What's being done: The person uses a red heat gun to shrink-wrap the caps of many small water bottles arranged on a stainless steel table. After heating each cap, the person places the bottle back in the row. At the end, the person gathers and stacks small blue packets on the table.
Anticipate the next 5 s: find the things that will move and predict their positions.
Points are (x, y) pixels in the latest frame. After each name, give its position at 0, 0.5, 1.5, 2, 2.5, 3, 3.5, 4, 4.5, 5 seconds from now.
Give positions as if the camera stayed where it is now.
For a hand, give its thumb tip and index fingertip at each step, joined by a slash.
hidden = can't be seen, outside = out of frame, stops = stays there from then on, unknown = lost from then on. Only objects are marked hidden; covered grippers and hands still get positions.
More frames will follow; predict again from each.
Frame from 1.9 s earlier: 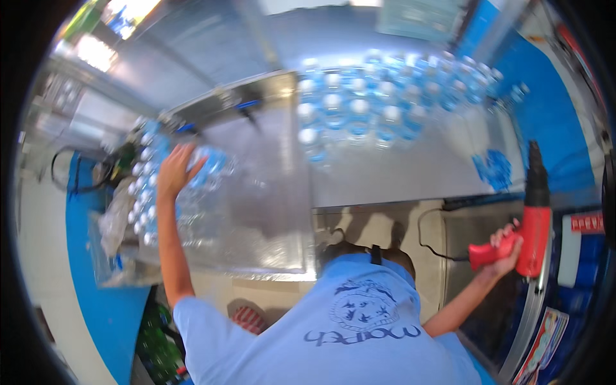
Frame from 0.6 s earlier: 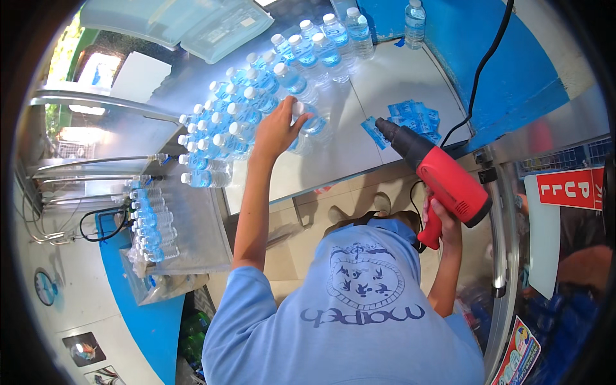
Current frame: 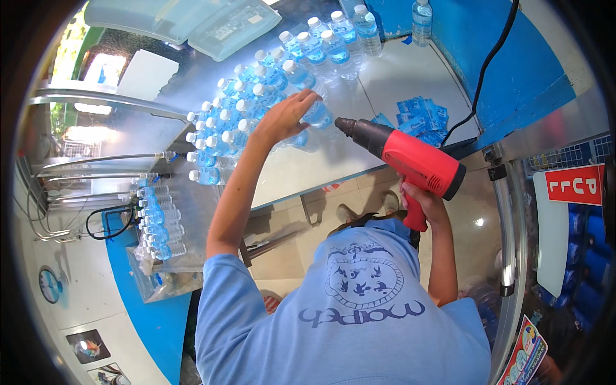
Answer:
red heat gun: (409, 157) (405, 156) (400, 168) (433, 174) (474, 179) (455, 161) (407, 163) (397, 158) (395, 157) (395, 167)
small water bottle: (317, 113) (319, 113) (331, 101) (349, 90) (375, 41) stops
small water bottle: (296, 138) (296, 138) (296, 138) (296, 138) (296, 138) (296, 138) (300, 134) (301, 133) (296, 134) (303, 123)
left hand: (307, 125)/(320, 101) (310, 125)/(323, 101) (336, 90)/(317, 84) (354, 78)/(337, 65) (383, 34)/(365, 18) (287, 130)/(302, 103) (313, 146)/(298, 119) (312, 147)/(298, 120) (302, 138)/(297, 114) (314, 110)/(298, 108)
right hand: (404, 186)/(401, 178) (397, 183)/(394, 175) (389, 194)/(389, 193) (417, 195)/(416, 196) (455, 196)/(451, 196) (444, 181)/(439, 182) (404, 190)/(402, 185) (397, 188)/(392, 180) (393, 183)/(389, 178) (390, 193)/(390, 193)

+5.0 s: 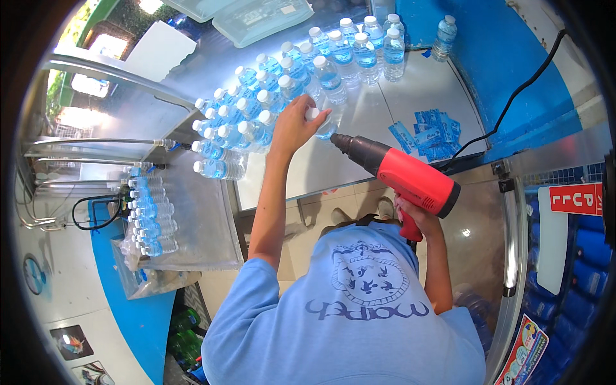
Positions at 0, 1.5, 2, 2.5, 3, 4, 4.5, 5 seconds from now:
red heat gun: (404, 175) (469, 156) (467, 178) (447, 185) (457, 187) (461, 173) (443, 173) (430, 173)
small water bottle: (322, 124) hidden hidden hidden hidden (350, 68) stops
small water bottle: hidden hidden (153, 211) (156, 211) (169, 222) (339, 121) (344, 116) (346, 119)
small water bottle: hidden hidden hidden (162, 227) (175, 240) (325, 140) stops
left hand: (330, 112)/(312, 108) (185, 156)/(177, 156) (149, 218)/(137, 215) (151, 209)/(144, 208) (161, 221)/(156, 228) (341, 116)/(318, 112) (351, 106)/(327, 99) (338, 132)/(349, 107)
right hand: (398, 200)/(398, 200) (472, 185)/(454, 172) (456, 196)/(447, 177) (437, 203)/(428, 182) (449, 210)/(436, 191) (457, 196)/(449, 189) (437, 196)/(433, 191) (425, 198)/(421, 192)

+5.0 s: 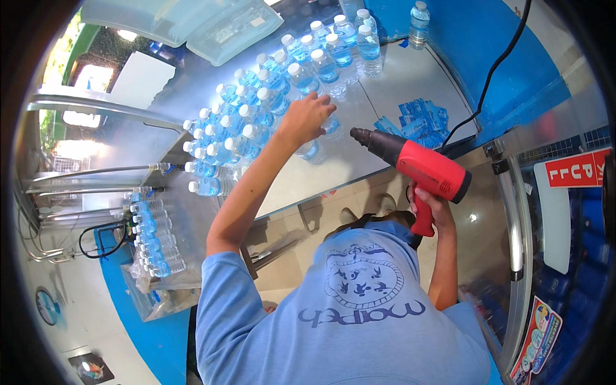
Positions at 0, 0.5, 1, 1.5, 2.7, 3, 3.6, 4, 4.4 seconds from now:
red heat gun: (420, 165) (415, 150) (413, 145) (412, 147) (445, 166) (452, 168) (428, 173) (407, 170) (398, 149)
small water bottle: (329, 121) (329, 117) (330, 118) (324, 117) (357, 80) (361, 66) stops
left hand: (323, 135)/(330, 109) (324, 128)/(328, 105) (325, 130)/(331, 105) (310, 118)/(320, 102) (360, 75)/(342, 65) (367, 59)/(350, 43) (298, 149)/(295, 132) (313, 155)/(294, 130) (310, 155)/(295, 130)
right hand: (417, 191)/(413, 185) (411, 179)/(407, 170) (412, 170)/(406, 165) (410, 171)/(406, 165) (430, 186)/(430, 190) (439, 187)/(438, 190) (420, 198)/(419, 191) (406, 198)/(402, 186) (403, 180)/(396, 170)

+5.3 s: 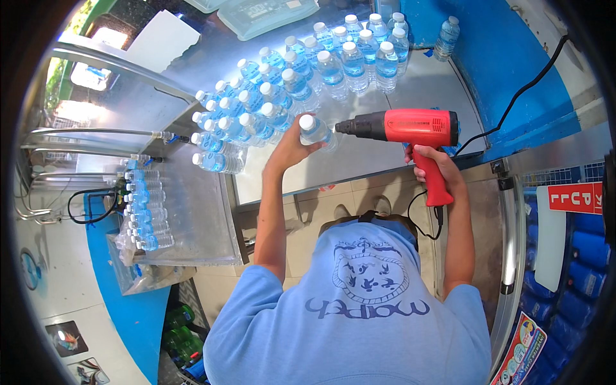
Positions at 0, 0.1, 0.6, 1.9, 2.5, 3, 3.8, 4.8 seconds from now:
red heat gun: (406, 126) (407, 127) (412, 157) (441, 159) (451, 173) (433, 193) (446, 196) (446, 180)
small water bottle: hidden hidden hidden hidden (153, 240) (155, 233) (290, 161) (362, 105)
small water bottle: hidden hidden hidden hidden hidden (158, 243) (275, 196) (350, 135)
left hand: (323, 144)/(314, 115) (321, 139)/(313, 112) (329, 114)/(308, 110) (325, 84)/(305, 75) (139, 235)/(132, 237) (146, 233)/(141, 230) (284, 166)/(272, 149) (366, 103)/(351, 82)
right hand: (418, 147)/(409, 151) (418, 147)/(409, 151) (414, 182)/(408, 175) (440, 179)/(430, 174) (447, 187)/(438, 174) (427, 209)/(417, 194) (435, 215)/(429, 205) (438, 202)/(433, 193)

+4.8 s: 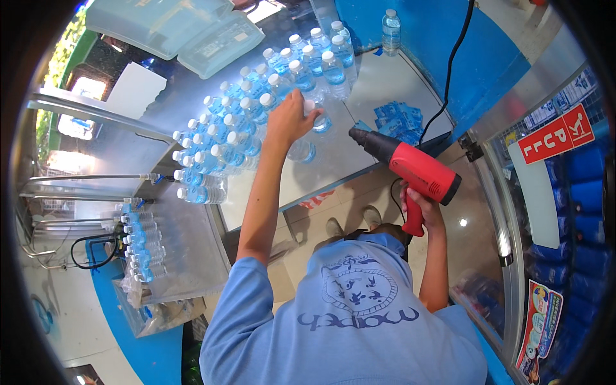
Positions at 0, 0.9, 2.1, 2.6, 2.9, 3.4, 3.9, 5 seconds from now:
red heat gun: (414, 167) (400, 150) (393, 165) (409, 172) (423, 182) (402, 184) (399, 180) (384, 180)
small water bottle: (318, 116) (320, 119) (325, 107) (323, 86) stops
small water bottle: (301, 150) (301, 150) (301, 150) (301, 150) (301, 150) (306, 144) (305, 145) (306, 135)
left hand: (320, 113)/(303, 97) (317, 132)/(323, 109) (329, 97)/(310, 95) (329, 75)/(308, 67) (306, 154)/(307, 128) (315, 165)/(308, 127) (318, 158)/(307, 133) (316, 128)/(294, 125)
right hand: (409, 190)/(404, 183) (399, 173)/(393, 166) (382, 188)/(383, 193) (398, 195)/(397, 196) (412, 201)/(409, 197) (397, 209)/(394, 202) (396, 208)/(389, 195) (382, 205)/(380, 204)

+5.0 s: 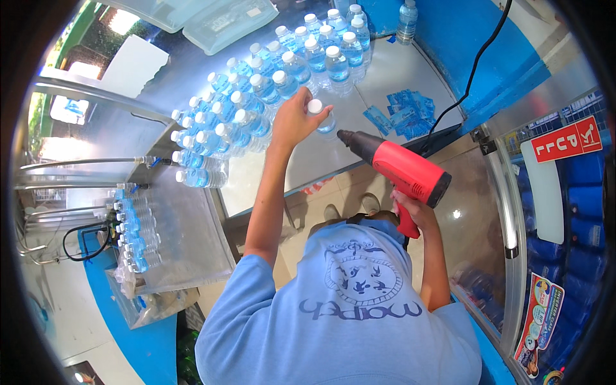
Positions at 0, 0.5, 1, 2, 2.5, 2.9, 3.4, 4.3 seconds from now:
red heat gun: (399, 167) (447, 182) (446, 186) (412, 159) (389, 161) (390, 172) (380, 180) (414, 182)
small water bottle: (322, 116) (359, 93) (393, 29) hidden hidden hidden hidden (345, 24)
small water bottle: hidden hidden hidden hidden (141, 242) (142, 243) (146, 241) (273, 145)
small water bottle: hidden hidden hidden hidden hidden hidden (153, 250) (268, 163)
left hand: (331, 110)/(308, 106) (346, 80)/(342, 63) (391, 19)/(396, 10) (192, 140)/(193, 137) (128, 240)/(121, 245) (136, 242)/(129, 241) (138, 241)/(132, 240) (276, 140)/(257, 145)
right hand: (396, 192)/(394, 191) (432, 203)/(429, 201) (434, 203)/(429, 202) (417, 180)/(406, 177) (397, 183)/(382, 178) (393, 193)/(380, 184) (383, 208)/(371, 197) (408, 206)/(398, 199)

